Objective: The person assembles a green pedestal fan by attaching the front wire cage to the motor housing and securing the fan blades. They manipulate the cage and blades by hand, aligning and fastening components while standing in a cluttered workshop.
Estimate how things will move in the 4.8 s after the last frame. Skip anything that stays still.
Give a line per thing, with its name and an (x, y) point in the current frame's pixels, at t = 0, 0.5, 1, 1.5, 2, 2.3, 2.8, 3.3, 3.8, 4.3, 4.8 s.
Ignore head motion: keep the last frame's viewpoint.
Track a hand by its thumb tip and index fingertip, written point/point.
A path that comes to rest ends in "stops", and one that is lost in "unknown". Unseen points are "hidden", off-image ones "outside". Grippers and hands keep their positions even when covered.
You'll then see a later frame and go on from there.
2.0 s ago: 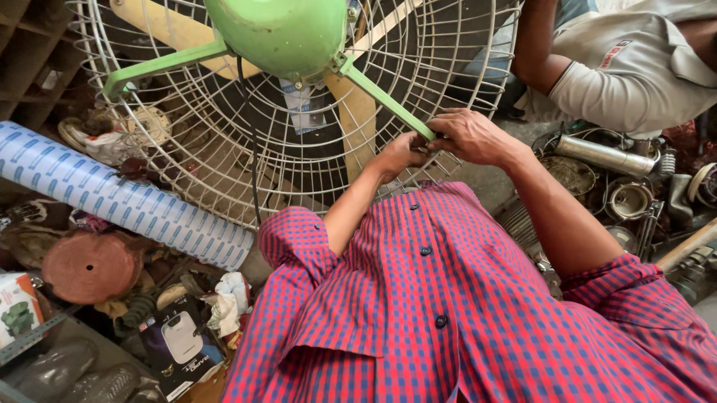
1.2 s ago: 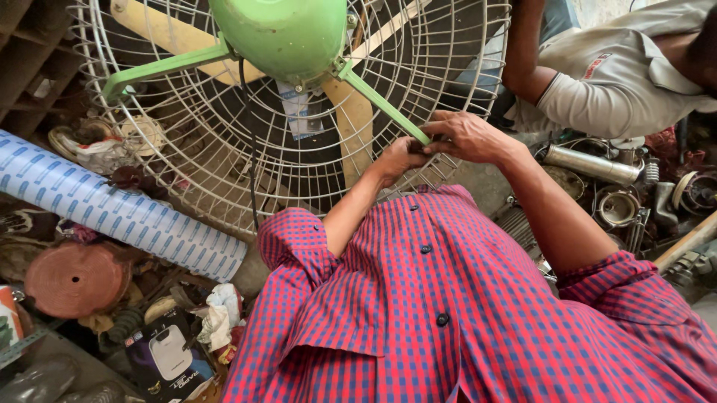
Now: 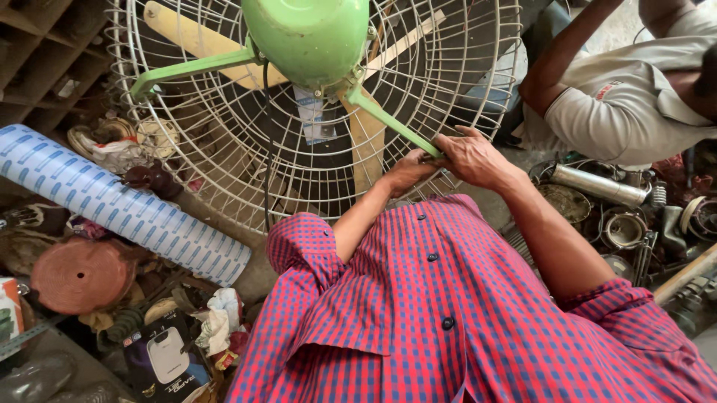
green metal support bracket arm: (394, 123) (399, 118) (386, 124) (383, 126) (383, 120) (384, 119) (390, 114) (392, 115) (439, 104) (424, 94) (405, 105)
left hand: (437, 166)/(441, 156) (435, 159)/(440, 149) (437, 159)/(442, 153) (435, 162)/(437, 155) (431, 162)/(434, 155) (431, 161)/(436, 154) (432, 162)/(439, 154) (431, 161)/(437, 153) (432, 158)/(445, 136) (432, 161)/(442, 137) (433, 160)/(441, 144)
right hand: (439, 161)/(443, 150) (447, 156)/(452, 141) (439, 154)/(447, 142) (435, 153)/(443, 142) (433, 154)/(438, 140) (437, 155)/(443, 141) (441, 154)/(450, 139) (440, 157)/(448, 142) (457, 160)/(461, 144) (448, 157)/(460, 142) (439, 158)/(453, 141)

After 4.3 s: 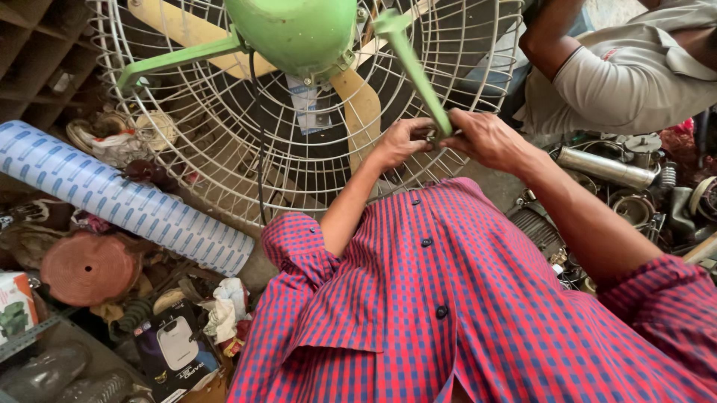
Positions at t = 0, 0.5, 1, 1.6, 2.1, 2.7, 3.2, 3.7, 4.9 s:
green metal support bracket arm: (419, 78) (400, 91) (399, 91) (495, 93) (422, 71) (410, 73) (438, 71) (435, 70) (415, 95)
left hand: (429, 149)/(440, 123) (430, 147)/(438, 130) (428, 150)/(437, 134) (436, 146)/(447, 118) (434, 141)/(437, 114) (436, 137)/(439, 111) (438, 139)/(447, 111) (437, 141)/(441, 108) (433, 141)/(441, 114)
right hand: (444, 145)/(457, 129) (435, 146)/(449, 128) (436, 146)/(443, 129) (467, 149)/(464, 132) (448, 132)/(454, 116) (446, 133)/(457, 116) (458, 134)/(468, 119) (457, 130)/(460, 111) (456, 127)/(452, 105)

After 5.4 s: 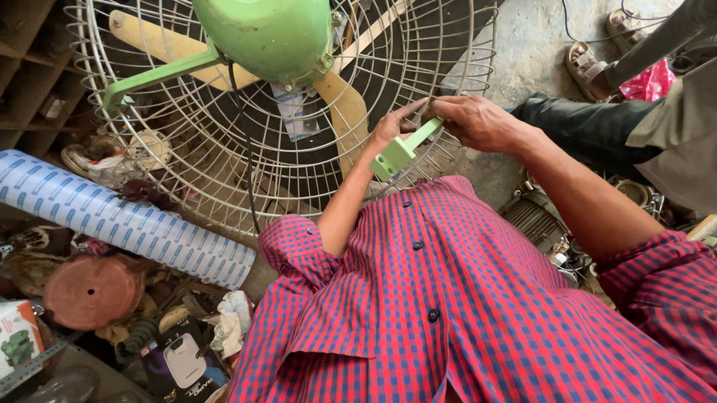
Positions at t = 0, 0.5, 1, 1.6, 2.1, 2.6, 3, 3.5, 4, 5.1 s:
green metal support bracket arm: (416, 140) (407, 138) (393, 146) (367, 147) (361, 141) (363, 127) (372, 135) (369, 172) (387, 191) (385, 187)
left hand: (423, 137)/(426, 98) (429, 134)/(423, 94) (430, 145)/(425, 99) (432, 147)/(426, 134) (429, 146)/(423, 134) (428, 139)/(426, 134) (422, 141)/(426, 129) (424, 132)/(440, 117) stops
right hand: (443, 129)/(432, 118) (445, 127)/(443, 116) (442, 132)/(426, 119) (407, 143)/(406, 134) (401, 151)/(402, 131) (410, 140)/(414, 126) (422, 147)/(408, 135) (429, 165)/(404, 148) (432, 174)/(414, 162) (432, 165)/(416, 156)

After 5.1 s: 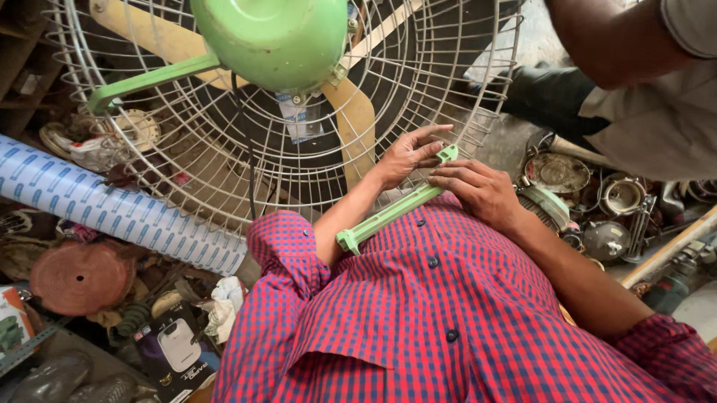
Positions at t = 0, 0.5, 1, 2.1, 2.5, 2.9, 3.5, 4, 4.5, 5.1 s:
green metal support bracket arm: (397, 209) (395, 209) (396, 211) (416, 224) (429, 234) (441, 220) (442, 220) (431, 221) (434, 207) (412, 191)
left hand: (441, 146)/(451, 126) (382, 144)/(402, 115) (394, 169)/(412, 128) (402, 189)/(411, 165) (400, 183)/(416, 159) (406, 184)/(415, 164) (406, 188)/(404, 164) (433, 161)/(428, 118) (431, 159)/(427, 116) (447, 155)/(429, 99)
right hand: (447, 189)/(431, 179) (445, 188)/(427, 177) (446, 191)/(428, 179) (463, 199)/(443, 190) (472, 204)/(457, 195) (467, 196)/(451, 189) (475, 177)/(472, 169) (466, 180)/(462, 172) (464, 171)/(464, 159) (441, 173)/(454, 149)

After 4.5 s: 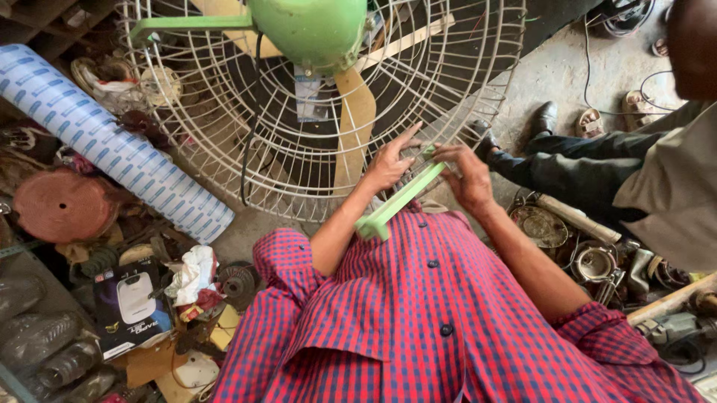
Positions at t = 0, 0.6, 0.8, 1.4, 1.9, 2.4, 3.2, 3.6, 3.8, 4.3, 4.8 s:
green metal support bracket arm: (403, 196) (388, 179) (379, 156) (357, 160) (354, 151) (361, 149) (357, 155) (384, 94) (418, 74) (398, 87) (402, 89)
left hand: (414, 160)/(419, 120) (429, 160)/(424, 108) (427, 159)/(421, 111) (415, 156)/(421, 141) (415, 157)/(419, 134) (419, 161)/(414, 161) (421, 166)/(414, 161) (423, 164)/(421, 138) (425, 165)/(423, 130) (428, 167)/(433, 153) (428, 161)/(430, 135)
right hand: (437, 171)/(437, 159) (417, 169)/(433, 151) (408, 159)/(430, 143) (377, 164)/(379, 149) (373, 158)/(380, 143) (383, 148)/(383, 136) (371, 151)/(382, 150) (398, 110)/(401, 123) (424, 93)/(414, 96) (401, 96)/(399, 88) (377, 66)/(384, 31)

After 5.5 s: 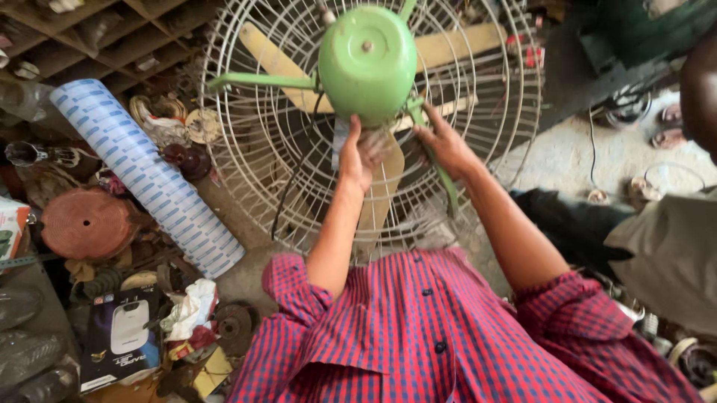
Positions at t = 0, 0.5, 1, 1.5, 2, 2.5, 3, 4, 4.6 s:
green metal support bracket arm: (434, 154) (433, 145) (430, 145) (428, 144) (424, 133) (405, 161) (406, 150) (416, 153) (420, 161)
left hand: (352, 121)/(372, 127) (360, 123)/(370, 131) (367, 127)/(369, 137) (365, 123)/(367, 135) (364, 121)/(369, 136) (365, 114)/(359, 142) (364, 115)/(362, 146) (376, 131)/(363, 138) (330, 178)/(322, 178)
right hand: (414, 126)/(419, 96) (417, 129)/(421, 96) (415, 134)/(419, 100) (413, 138)/(413, 105) (410, 127)/(412, 84) (395, 153)/(393, 122) (393, 139)/(394, 109) (396, 145)/(404, 130) (453, 164)/(461, 148)

